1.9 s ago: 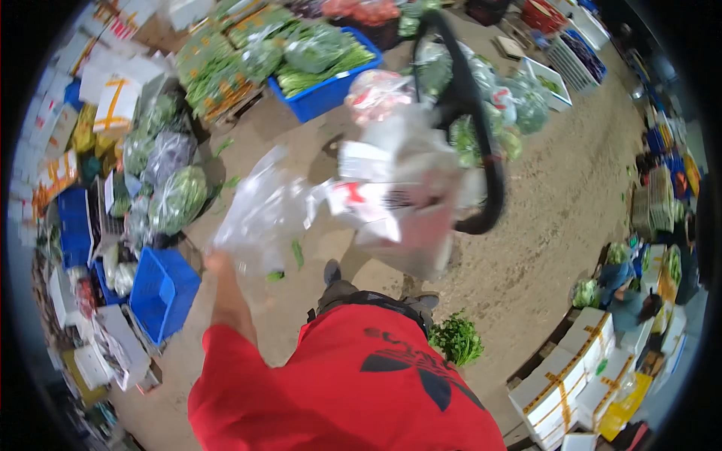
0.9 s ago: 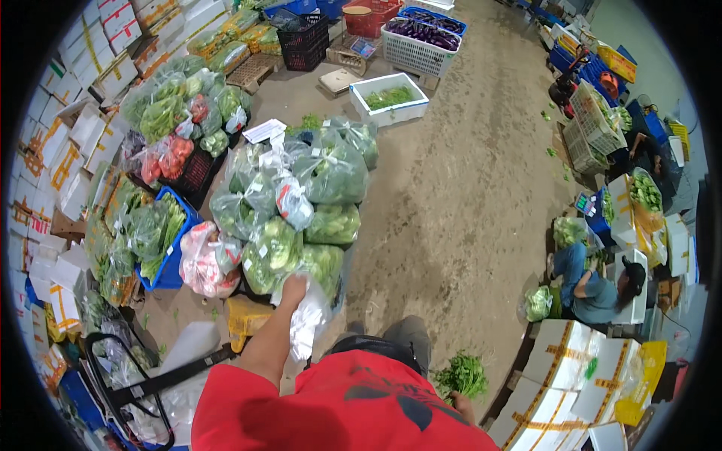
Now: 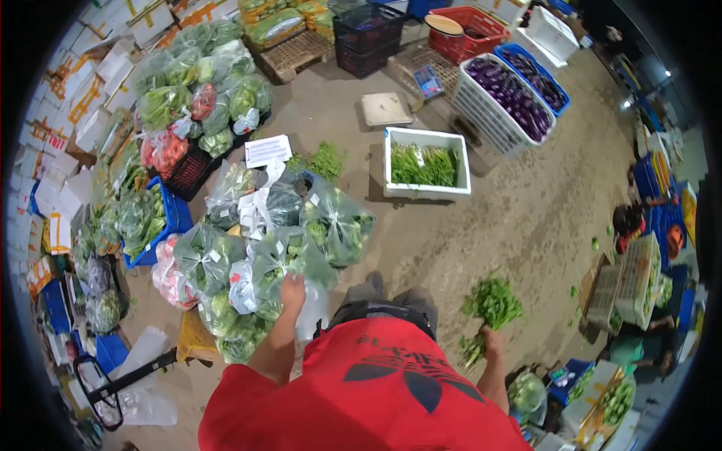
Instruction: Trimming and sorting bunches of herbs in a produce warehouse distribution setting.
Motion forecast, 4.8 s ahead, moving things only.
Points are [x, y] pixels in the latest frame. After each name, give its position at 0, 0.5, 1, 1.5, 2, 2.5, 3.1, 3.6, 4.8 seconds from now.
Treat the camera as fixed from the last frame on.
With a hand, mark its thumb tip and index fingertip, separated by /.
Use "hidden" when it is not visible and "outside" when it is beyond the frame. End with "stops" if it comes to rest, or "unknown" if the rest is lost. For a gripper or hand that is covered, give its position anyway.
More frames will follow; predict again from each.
large bunch of cilantro: [490, 312] [495, 209] [449, 117] [424, 110] [397, 102] [333, 90] [302, 72] [295, 96] [334, 172]
clear plastic bag: [309, 307] [334, 187] [292, 157] [316, 62] [360, 45] [331, 59] [321, 49] [312, 66] [371, 116]
left hand: [303, 275]/[298, 276] [306, 197]/[300, 201] [278, 140]/[274, 141] [324, 52]/[321, 51] [358, 42]/[358, 43] [311, 63]/[315, 69] [300, 48]/[304, 51] [326, 65]/[329, 67] [389, 116]/[386, 120]
right hand: [487, 330]/[485, 332] [489, 224]/[487, 228] [458, 136]/[457, 139] [414, 123]/[416, 129] [385, 104]/[382, 112] [320, 83]/[325, 90] [285, 67]/[285, 73] [285, 87]/[284, 87] [336, 162]/[330, 173]

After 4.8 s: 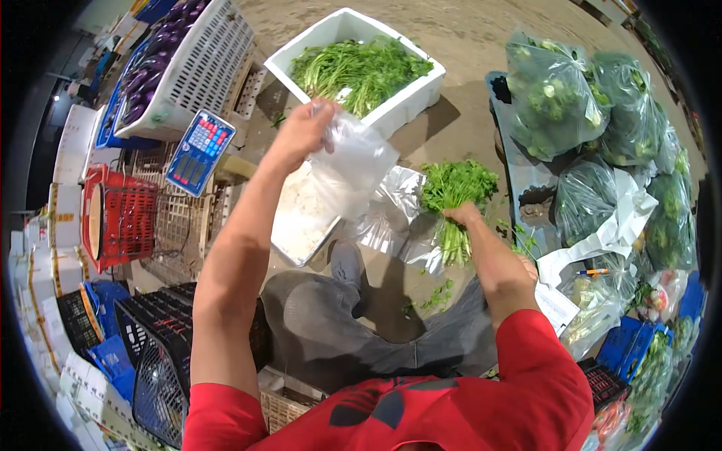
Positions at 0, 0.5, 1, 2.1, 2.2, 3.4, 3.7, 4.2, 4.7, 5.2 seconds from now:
large bunch of cilantro: [457, 201] [455, 192] [455, 192] [455, 192] [455, 192] [473, 197] [480, 184] [531, 161] [512, 181] [559, 186]
clear plastic bag: [350, 161] [327, 153] [369, 173] [366, 218] [357, 219] [370, 221] [370, 214] [409, 197] [435, 201] [427, 222]
left hand: [330, 109]/[339, 116] [248, 105]/[263, 106] [335, 156]/[314, 149] [339, 209]/[330, 193] [300, 216]/[292, 205] [320, 227]/[318, 220] [316, 223]/[316, 215] [401, 208]/[408, 164] [472, 240]/[466, 213] [397, 148]/[388, 141]
right hand: [442, 211]/[459, 209] [390, 165]/[372, 166] [389, 185]/[391, 186] [395, 188]/[396, 188] [399, 186]/[399, 186] [479, 208]/[473, 210] [497, 194]/[477, 192] [534, 202]/[510, 179] [510, 224]/[482, 205] [565, 203]/[543, 190]

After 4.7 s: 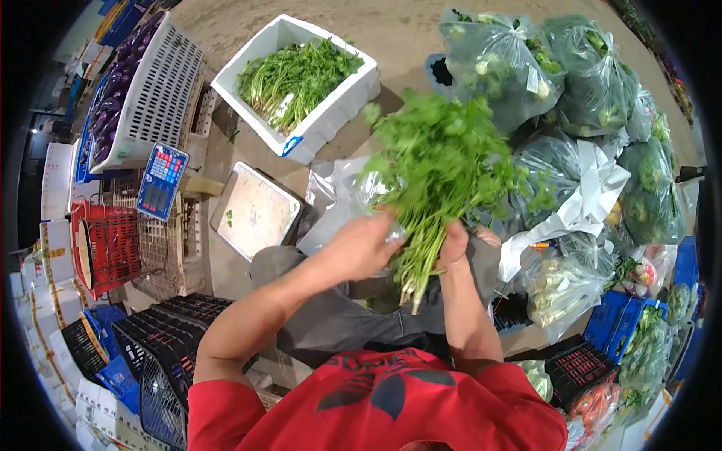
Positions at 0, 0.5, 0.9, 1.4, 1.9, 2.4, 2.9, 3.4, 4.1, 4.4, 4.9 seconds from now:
large bunch of cilantro: [438, 178] [493, 181] [375, 194] [363, 165] [373, 203] stops
clear plastic bag: [352, 209] [351, 228] [361, 201] [374, 169] [368, 219] [385, 217] stops
white foam box of herbs: [297, 88] [297, 88] [297, 88] [297, 88] [297, 88] [311, 85] [311, 93] [311, 90] [309, 126] [302, 122] [302, 122]
clipboard with paper: [427, 276] [427, 276] [427, 276] [427, 276] [427, 276] [427, 276] [461, 310] [517, 313] [506, 276] stops
left hand: [396, 243]/[393, 215] [309, 163]/[306, 155] [334, 132]/[342, 128] [314, 104]/[340, 104] [299, 177]/[292, 164] [305, 149]/[299, 123] [295, 149]/[289, 119] [305, 151]/[298, 120] [325, 161]/[328, 155] [270, 146]/[267, 148] [296, 149]/[277, 142]
right hand: [446, 221]/[419, 202] [505, 196]/[481, 183] [425, 198]/[412, 175] [362, 163]/[355, 158] [386, 237]/[377, 220] [522, 306]/[525, 302] [467, 334]/[475, 347] [559, 319]/[563, 317] [457, 191]/[467, 171] [441, 210]/[443, 200] [443, 221]/[443, 214]

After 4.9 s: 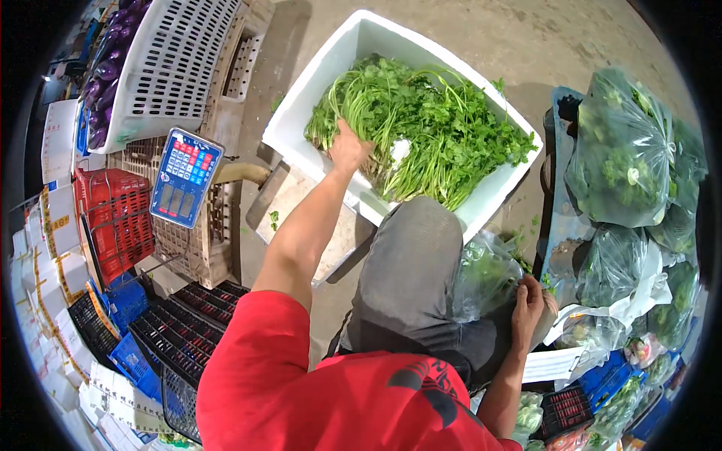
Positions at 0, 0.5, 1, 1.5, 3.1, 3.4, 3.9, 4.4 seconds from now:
white foam box of herbs: [402, 126] [402, 126] [402, 126] [402, 126] [402, 126] [412, 108] [433, 117] [433, 117]
bunch of cilantro: [361, 110] [352, 111] [364, 108] [368, 106] [513, 149] [498, 188] [438, 250] [406, 293]
left hand: [371, 142]/[345, 126] [347, 118]/[338, 109] [348, 107]/[346, 107] [368, 143]/[351, 127] [407, 161]/[398, 135] [376, 157]/[372, 142] [418, 252]/[425, 232] [393, 284]/[401, 269]
right hand: [525, 287]/[526, 277] [526, 287]/[527, 277] [475, 196]/[472, 181] [367, 139]/[361, 138] [533, 198]/[505, 194] [500, 224]/[477, 214] [423, 259]/[412, 242] [456, 246]/[471, 221]

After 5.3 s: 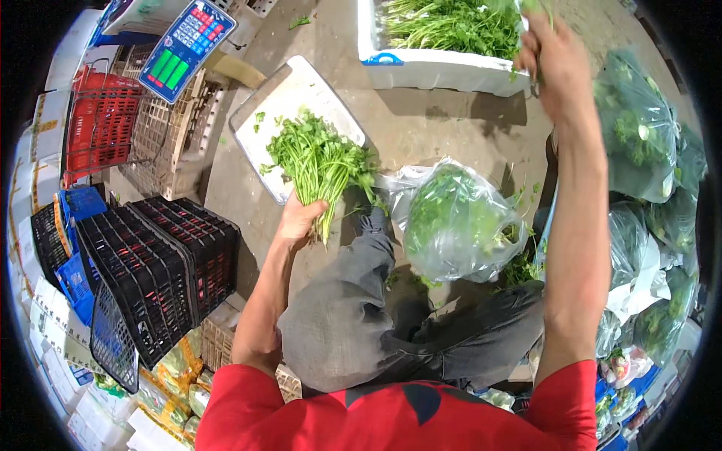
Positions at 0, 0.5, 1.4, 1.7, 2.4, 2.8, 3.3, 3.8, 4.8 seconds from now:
large bunch of cilantro: [457, 216] [474, 241] [467, 231] stops
clear plastic bag: [460, 222] [473, 249] [466, 241] stops
bunch of cilantro: [319, 167] [320, 108] [371, 157] [370, 157] [373, 156] [379, 156] [392, 160] [401, 164] [480, 133]
small bunch of cilantro: hidden hidden hidden hidden hidden hidden hidden [359, 151] [179, 94]
left hand: [322, 204]/[317, 179] [338, 152]/[333, 131] [388, 211]/[382, 184] [393, 214]/[389, 188] [394, 205]/[385, 180] [391, 208]/[378, 178] [389, 206]/[375, 181] [387, 206]/[373, 180] [212, 124]/[220, 126]
right hand: [520, 13]/[509, 18] [423, 247]/[430, 227] [394, 189]/[389, 189] [395, 180]/[406, 163] [393, 196]/[393, 183] [389, 190]/[389, 187] [389, 189]/[387, 185] [398, 195]/[395, 191] [481, 155]/[480, 158]

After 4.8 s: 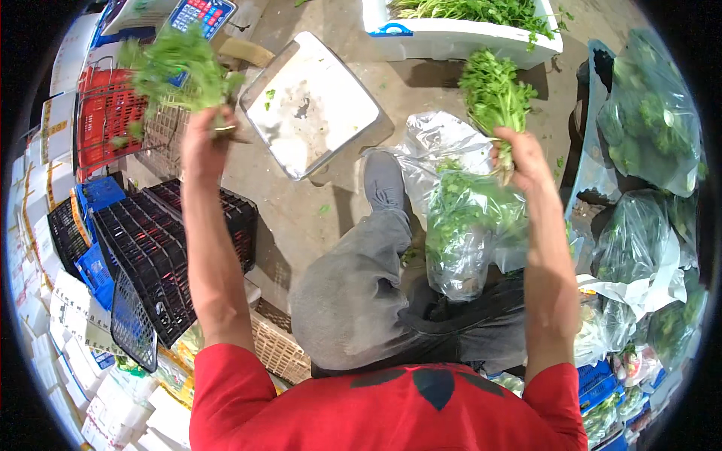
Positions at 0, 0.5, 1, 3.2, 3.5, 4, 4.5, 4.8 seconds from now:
bunch of cilantro: [499, 107] [440, 119] [428, 133] [412, 130] [412, 132] [409, 132] stops
small bunch of cilantro: [186, 81] [277, 103] stops
left hand: [220, 107]/[228, 108] [413, 145]/[415, 139] [410, 153]/[412, 147] [402, 167]/[416, 165] [413, 176]/[422, 171] [409, 169]/[420, 167] [409, 169]/[415, 165] [409, 170]/[408, 162]
right hand: [501, 130]/[500, 133] [457, 169]/[444, 165] [442, 173]/[427, 175] [431, 153]/[428, 150] [436, 156]/[447, 147] [429, 152]/[428, 156] [414, 179]/[416, 176] [409, 209]/[410, 204]

